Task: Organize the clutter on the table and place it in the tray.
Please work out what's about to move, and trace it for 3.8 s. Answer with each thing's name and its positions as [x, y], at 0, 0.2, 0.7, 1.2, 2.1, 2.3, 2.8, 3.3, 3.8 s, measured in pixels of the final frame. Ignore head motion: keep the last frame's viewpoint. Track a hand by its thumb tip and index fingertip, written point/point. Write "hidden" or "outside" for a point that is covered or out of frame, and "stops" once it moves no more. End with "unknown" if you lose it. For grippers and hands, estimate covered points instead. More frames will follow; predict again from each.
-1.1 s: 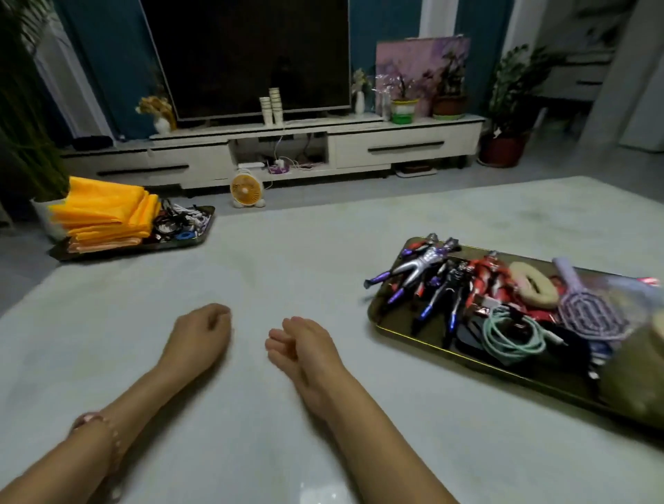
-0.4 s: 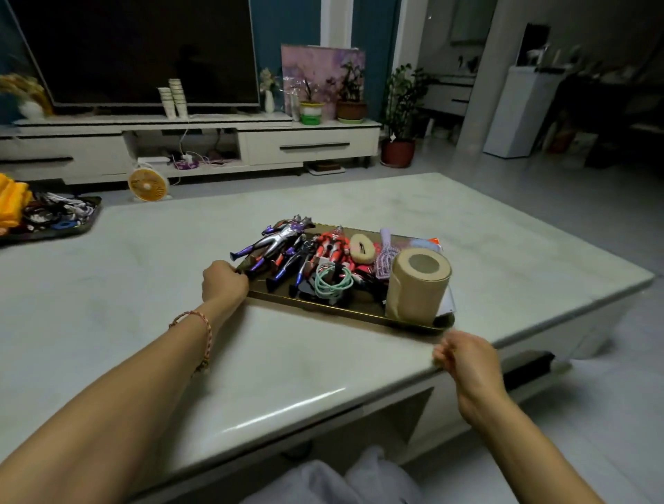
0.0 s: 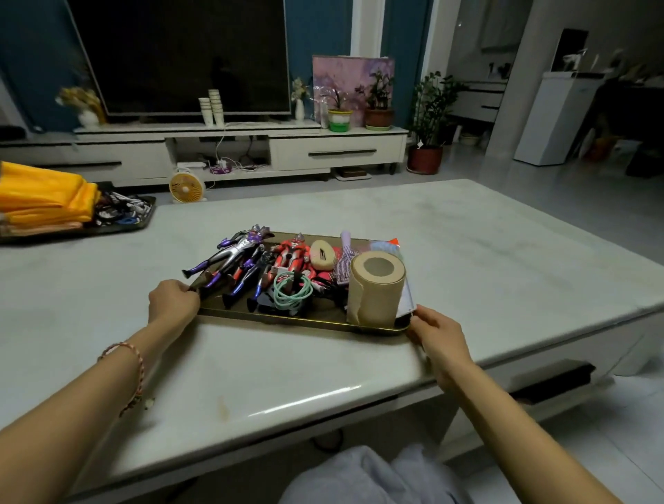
dark tray loaded with action figures and paper roll: [304, 283] [228, 286] [29, 295] outside outside outside outside outside outside
left hand: [185, 296]/[192, 300] [99, 311]/[112, 313] outside outside outside outside outside outside outside
right hand: [411, 318]/[397, 307] [346, 310]/[332, 304] [194, 319]/[174, 300] [148, 281]/[140, 270] [129, 277]/[134, 263] [124, 278]/[130, 264] [132, 277]/[126, 267] [97, 284]/[115, 272] [107, 284]/[135, 268]

